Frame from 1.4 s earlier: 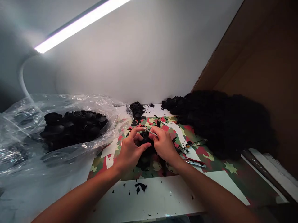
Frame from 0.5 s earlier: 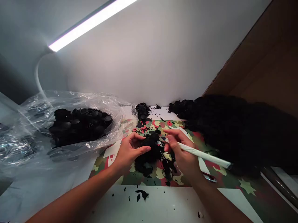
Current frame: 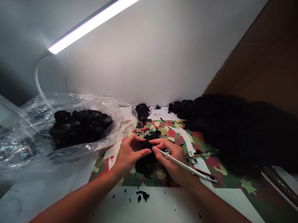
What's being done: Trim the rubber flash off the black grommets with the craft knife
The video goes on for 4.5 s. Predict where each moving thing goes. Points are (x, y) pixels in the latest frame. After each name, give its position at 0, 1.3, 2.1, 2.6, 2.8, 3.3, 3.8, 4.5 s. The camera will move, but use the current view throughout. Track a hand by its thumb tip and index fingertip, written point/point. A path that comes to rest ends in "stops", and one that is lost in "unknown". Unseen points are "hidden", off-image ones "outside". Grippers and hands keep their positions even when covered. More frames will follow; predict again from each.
white craft knife: (182, 165) (159, 148) (166, 145) (177, 133) (169, 135) (169, 142) (176, 138) (189, 164)
black rubber grommet: (146, 146) (145, 145) (146, 149) (147, 155) (143, 150) (147, 149) (148, 152) (146, 152)
left hand: (151, 150)/(144, 143) (150, 148)/(145, 139) (150, 149)/(148, 147) (154, 158)/(151, 154) (149, 152)/(146, 147) (152, 155)/(150, 142) (151, 152)/(149, 153) (151, 154)/(141, 158)
right hand: (155, 148)/(156, 153) (153, 145)/(152, 148) (149, 147)/(152, 149) (167, 137)/(168, 143) (161, 137)/(164, 143) (153, 144)/(154, 153) (162, 139)/(159, 150) (156, 155)/(159, 160)

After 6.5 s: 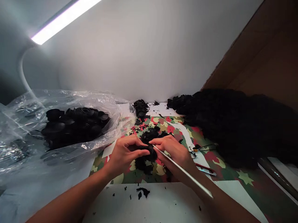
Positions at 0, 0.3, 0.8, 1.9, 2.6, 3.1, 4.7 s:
white craft knife: (182, 170) (190, 148) (184, 165) (167, 167) (171, 163) (175, 166) (171, 153)
black rubber grommet: (148, 149) (147, 145) (148, 146) (145, 145) (147, 146) (146, 146) (149, 155)
left hand: (150, 152)/(145, 150) (149, 151)/(145, 143) (150, 150)/(147, 143) (150, 151)/(147, 139) (151, 152)/(149, 140) (148, 147)/(146, 143) (156, 158)/(149, 158)
right hand: (158, 148)/(156, 153) (163, 138)/(164, 143) (153, 143)/(153, 154) (151, 146)/(150, 141) (155, 142)/(153, 140) (151, 145)/(148, 136) (162, 135)/(164, 140)

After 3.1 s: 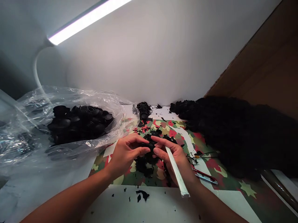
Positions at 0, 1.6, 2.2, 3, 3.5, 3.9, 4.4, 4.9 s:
white craft knife: (176, 170) (172, 157) (176, 148) (181, 165) (188, 145) (178, 147) (205, 153) (186, 166)
black rubber grommet: (149, 147) (151, 158) (151, 162) (149, 145) (86, 100) (80, 103) stops
left hand: (151, 149)/(149, 144) (157, 161)/(151, 161) (158, 165)/(153, 160) (145, 140)/(151, 139) (89, 103)/(92, 93) (149, 131)/(151, 124) (154, 146)/(152, 136) (151, 147)/(150, 136)
right hand: (154, 148)/(151, 138) (164, 138)/(166, 143) (169, 136)/(171, 141) (163, 143)/(170, 155) (176, 129)/(174, 136) (169, 134)/(168, 135) (181, 134)/(165, 131) (158, 150)/(160, 155)

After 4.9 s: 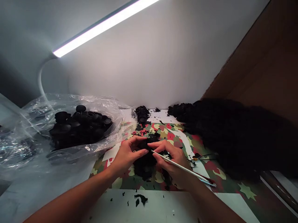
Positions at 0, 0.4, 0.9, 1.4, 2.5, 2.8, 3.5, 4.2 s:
white craft knife: (182, 167) (177, 170) (184, 151) (184, 159) (180, 159) (183, 167) (160, 162) (186, 139)
black rubber grommet: (145, 146) (145, 147) (150, 148) (149, 147) (146, 149) (147, 149) (146, 153) (148, 153)
left hand: (148, 150)/(148, 139) (150, 155)/(148, 135) (150, 151)/(151, 143) (146, 143)/(144, 148) (151, 153)/(144, 145) (152, 154)/(145, 147) (154, 160)/(149, 153) (154, 157)/(154, 146)
right hand: (155, 153)/(157, 157) (163, 143)/(160, 146) (161, 140)/(163, 146) (159, 147)/(160, 152) (156, 152)/(159, 160) (157, 149)/(156, 154) (151, 153)/(154, 158) (164, 137)/(165, 145)

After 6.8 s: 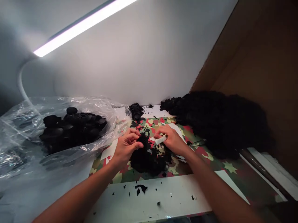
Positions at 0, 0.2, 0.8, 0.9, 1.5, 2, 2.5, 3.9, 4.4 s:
white craft knife: (159, 141) (157, 138) (144, 143) (148, 141) (177, 130) (155, 140) (160, 126) stops
black rubber grommet: (142, 140) (143, 139) (138, 136) (131, 132) (137, 135) (141, 142) (139, 142) (141, 145) (143, 142)
left hand: (145, 142)/(139, 146) (145, 141)/(141, 142) (138, 133)/(136, 140) (128, 128)/(132, 132) (135, 136)/(139, 129) (147, 145)/(147, 136) (144, 143)/(142, 140) (144, 144)/(138, 145) (145, 143)/(142, 137)
right hand: (161, 132)/(160, 137) (159, 135)/(154, 140) (143, 136)/(150, 141) (152, 123)/(156, 131) (162, 121)/(153, 133) (145, 138)/(145, 141) (151, 130)/(155, 135) (153, 130)/(156, 139) (148, 135)/(153, 143)

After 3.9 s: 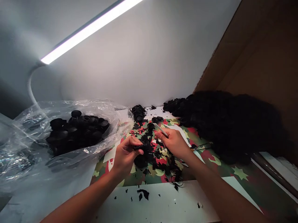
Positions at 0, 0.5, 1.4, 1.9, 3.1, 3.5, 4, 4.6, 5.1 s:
white craft knife: (161, 131) (161, 131) (160, 136) (165, 136) (164, 168) (150, 142) (148, 138) (177, 119) (178, 119)
black rubber grommet: (142, 149) (144, 146) (143, 145) (142, 143) (101, 125) hidden hidden hidden hidden
pile of black rubber scraps: (149, 159) (149, 159) (149, 159) (149, 159) (149, 159) (143, 152) (146, 159) (157, 146) (153, 130)
left hand: (145, 148)/(139, 149) (146, 147)/(143, 141) (147, 151)/(145, 136) (144, 147)/(141, 138) (102, 138)/(108, 127) (152, 189)/(163, 178) (141, 146)/(145, 141) (168, 168)/(169, 146) (146, 135)/(150, 136)
right hand: (154, 133)/(158, 142) (149, 139)/(155, 147) (147, 140)/(150, 150) (148, 141)/(149, 151) (173, 184)/(158, 167) (156, 149)/(152, 148) (148, 143)/(147, 145) (172, 123)/(168, 124) (174, 123)/(170, 123)

